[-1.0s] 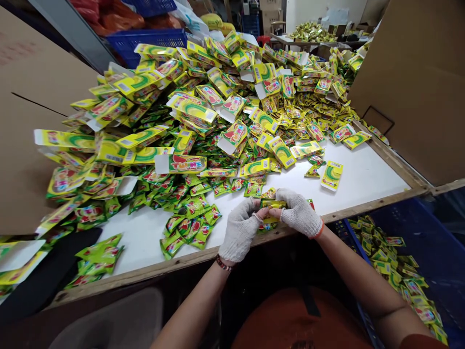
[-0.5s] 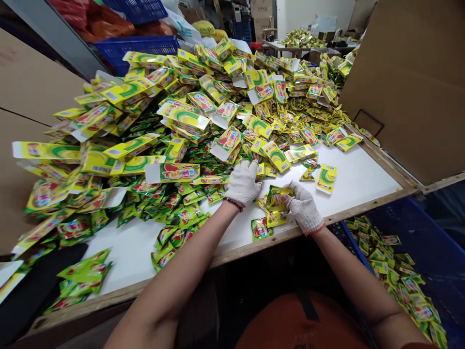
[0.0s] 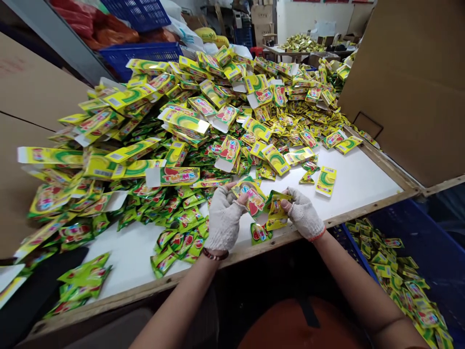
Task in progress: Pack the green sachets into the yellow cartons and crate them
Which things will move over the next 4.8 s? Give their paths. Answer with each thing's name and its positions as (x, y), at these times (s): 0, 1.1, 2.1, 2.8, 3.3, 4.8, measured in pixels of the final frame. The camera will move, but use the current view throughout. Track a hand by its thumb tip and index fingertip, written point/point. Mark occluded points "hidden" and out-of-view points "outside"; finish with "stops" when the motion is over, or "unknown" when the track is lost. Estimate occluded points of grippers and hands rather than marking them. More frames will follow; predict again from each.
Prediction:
yellow carton: (249, 196) (256, 228) (257, 223) (260, 219) (254, 219) (243, 226)
bunch of yellow-green sachets: (278, 205) (271, 214) (267, 210) hidden hidden hidden
left hand: (247, 190)/(235, 183) (257, 231)/(257, 214) (256, 223)/(252, 210) (260, 219)/(256, 206) (248, 218)/(239, 210) (239, 222)/(242, 225)
right hand: (279, 201)/(281, 198) (273, 210)/(277, 212) (275, 220)/(268, 223) (261, 232)/(266, 238) (266, 214)/(271, 208) (246, 222)/(246, 223)

